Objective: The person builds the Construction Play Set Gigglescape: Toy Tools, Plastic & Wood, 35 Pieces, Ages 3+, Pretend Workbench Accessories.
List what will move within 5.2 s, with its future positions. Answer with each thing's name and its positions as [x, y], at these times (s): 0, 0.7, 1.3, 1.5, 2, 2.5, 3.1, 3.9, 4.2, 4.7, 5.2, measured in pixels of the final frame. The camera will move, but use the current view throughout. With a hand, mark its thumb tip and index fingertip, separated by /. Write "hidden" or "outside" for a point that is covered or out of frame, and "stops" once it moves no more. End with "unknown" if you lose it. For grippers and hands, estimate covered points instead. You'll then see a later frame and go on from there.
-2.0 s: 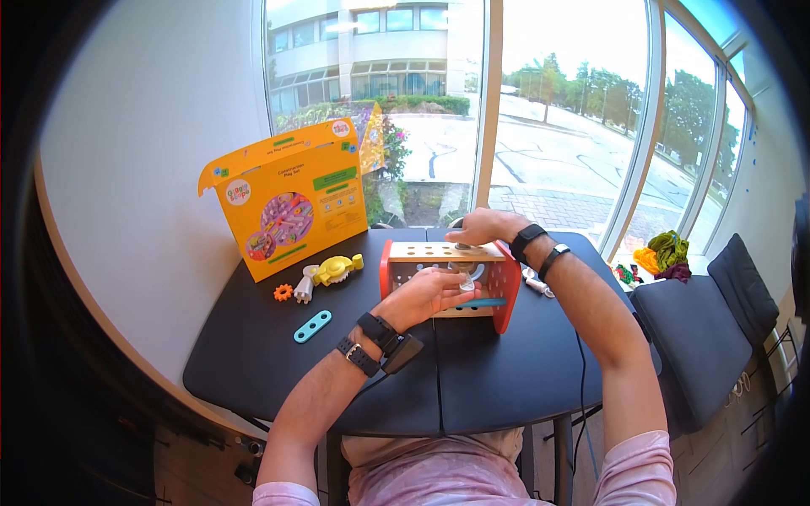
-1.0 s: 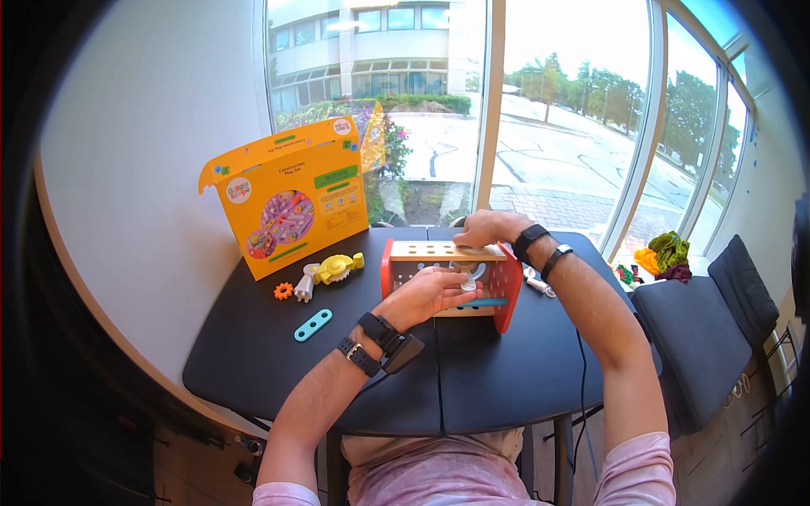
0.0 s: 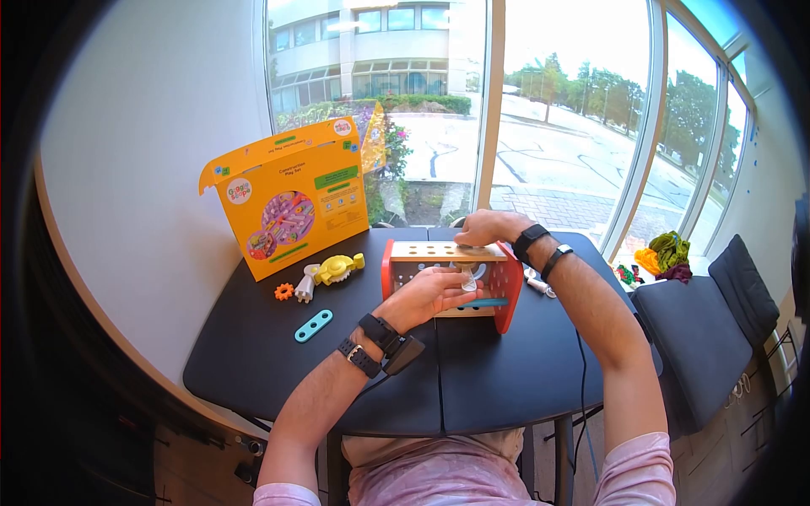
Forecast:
grey toy wrench: [468, 280] [468, 280] [469, 280] [469, 280] [469, 279] [479, 306] [573, 316] [500, 360] [516, 352] [581, 311] hidden
right hand: [454, 239]/[471, 241] [453, 241]/[471, 242] [455, 240]/[472, 241] [454, 241]/[469, 242] [456, 241]/[473, 245] [490, 254]/[510, 258] [542, 317]/[529, 298] [501, 355]/[506, 342] [521, 360]/[526, 351] [582, 320]/[589, 313] [513, 255]/[504, 271]

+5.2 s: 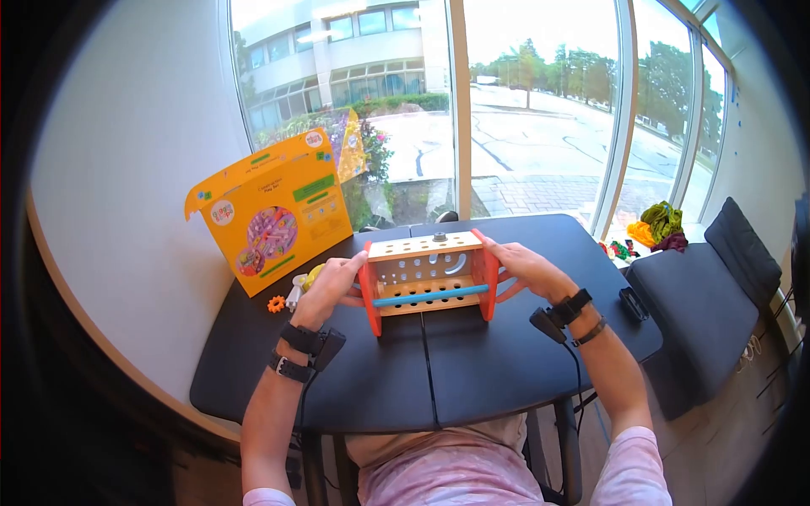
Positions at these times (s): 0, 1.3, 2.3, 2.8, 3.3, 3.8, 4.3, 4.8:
orange toy gear: [276, 304] [276, 304] [276, 304] [276, 304] [276, 304] [276, 304] [275, 303] [346, 282]
left hand: [365, 252]/[372, 274] [326, 296]/[318, 273] [303, 304]/[286, 296] [309, 300]/[292, 290] [305, 343]/[289, 331] [273, 308]/[263, 297] [272, 308]/[265, 304] [338, 286]/[335, 277]
right hand: [485, 242]/[481, 259] [492, 301]/[497, 287] [517, 349]/[524, 342] [529, 325]/[528, 320] [545, 274]/[542, 262] [520, 284]/[518, 277] [530, 275]/[531, 272] [532, 292]/[525, 281]

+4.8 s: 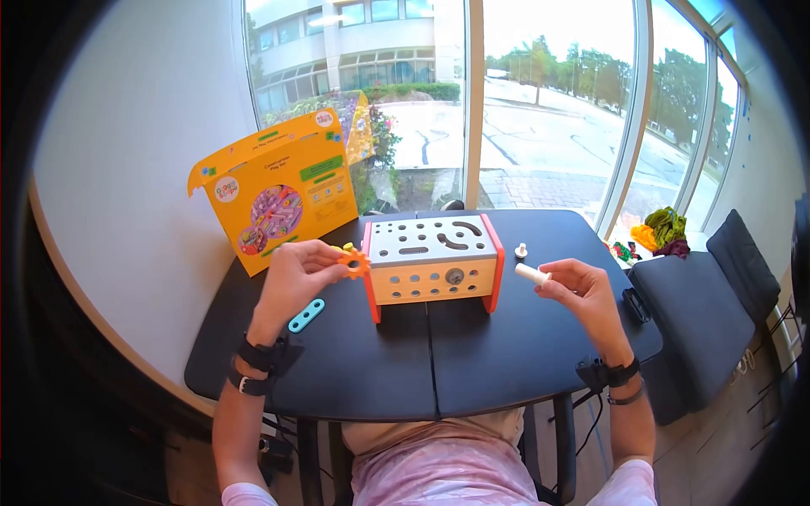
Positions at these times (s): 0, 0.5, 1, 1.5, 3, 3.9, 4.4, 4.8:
orange toy gear: [354, 263] [406, 283] [414, 276] stops
long white toy bolt: [533, 273] [480, 295] [421, 294] [417, 289] [415, 283] stops
short white toy bolt: [520, 252] [520, 252] [520, 252] [520, 252] [520, 252] [505, 239] [475, 229] [477, 230]
left hand: [345, 268]/[342, 258] [395, 286]/[391, 279] [404, 280]/[401, 274] [398, 280]/[388, 256] [395, 295]/[388, 245] stops
right hand: [543, 285]/[536, 272] [505, 286]/[496, 297] [435, 294]/[434, 299] [420, 294]/[437, 286] [469, 270]/[462, 256] [507, 239]/[506, 235] [481, 229]/[473, 225] [484, 230]/[475, 225]

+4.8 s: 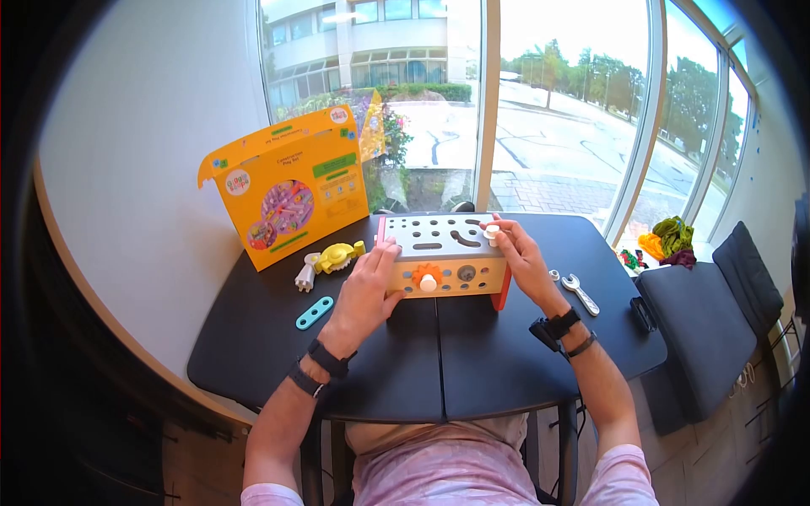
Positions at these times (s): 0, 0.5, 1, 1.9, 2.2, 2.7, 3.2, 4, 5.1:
right hand: [499, 233]/[489, 228] [500, 232]/[488, 229] [499, 234]/[494, 233] [487, 244]/[483, 233] [494, 238]/[495, 235] [487, 239]/[506, 241] [493, 241]/[497, 223] [494, 242]/[495, 232] [501, 252]/[498, 226]

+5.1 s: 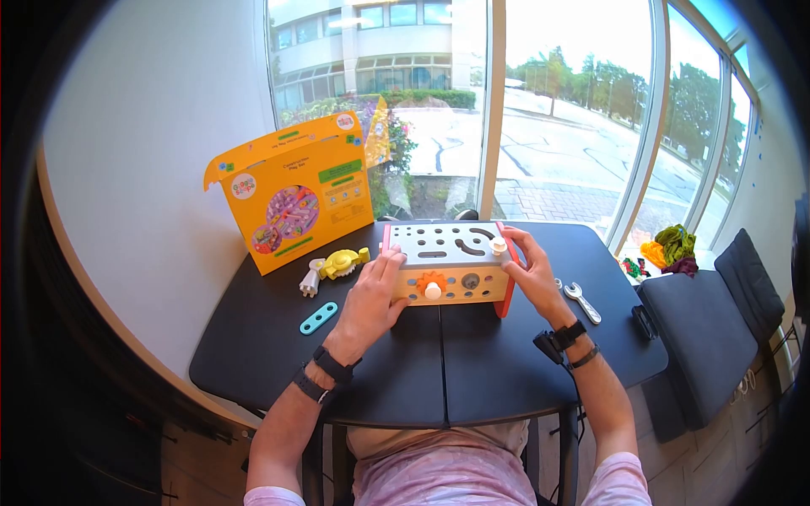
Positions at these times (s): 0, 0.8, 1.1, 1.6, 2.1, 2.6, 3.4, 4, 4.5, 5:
yellow toy saw with grey mount: [335, 266] [337, 262] [337, 261] [338, 194] [398, 204] [399, 208] [398, 207] [403, 207] [416, 206] [416, 206]
left hand: [404, 300]/[405, 258] [335, 271]/[306, 261] [330, 274]/[305, 267] [343, 221]/[346, 221] [398, 215]/[403, 202] [397, 223]/[400, 212] [396, 227]/[399, 214] [397, 232]/[399, 217] [329, 302]/[327, 288] [418, 347]/[413, 292]
right hand: [505, 260]/[502, 235] [511, 269]/[508, 241] [511, 269]/[508, 241] [511, 269]/[509, 242] [511, 270]/[510, 243] [511, 269]/[509, 242] [511, 269]/[510, 241] [512, 265]/[509, 237] [515, 249]/[512, 227] [503, 227]/[501, 221]

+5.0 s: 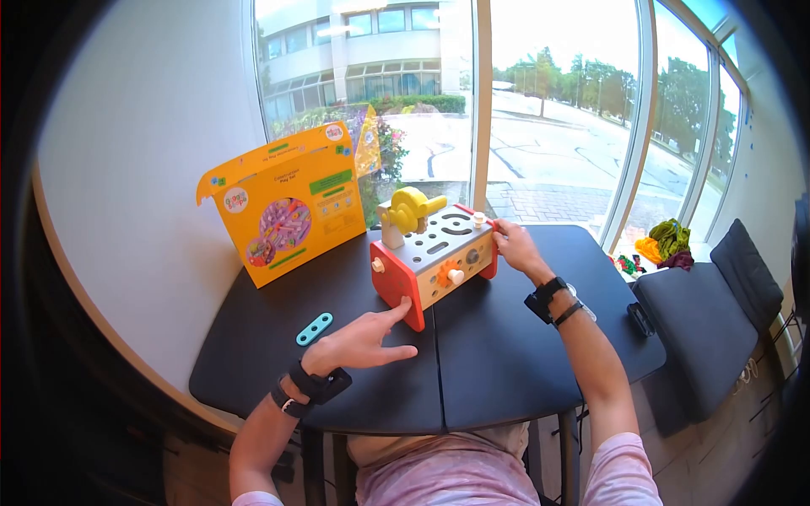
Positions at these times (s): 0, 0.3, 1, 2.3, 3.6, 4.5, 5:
teal three-hole strip: [314, 329] [314, 329] [314, 329] [403, 266] [414, 257] stops
small grey toy nut: [552, 284] [552, 284] [552, 284] [552, 284] [552, 284] [552, 284] [533, 286]
left hand: [412, 352]/[406, 298] [415, 359]/[404, 304] [408, 359]/[401, 303] [396, 277]/[397, 261] [393, 270]/[398, 253] [362, 293]/[367, 271] [388, 328]/[391, 319]
right hand: [494, 231]/[492, 225] [496, 234]/[492, 226] [493, 236]/[488, 227] [438, 268]/[430, 254] [431, 270]/[429, 248] [545, 265]/[543, 261] [533, 305]/[531, 292]

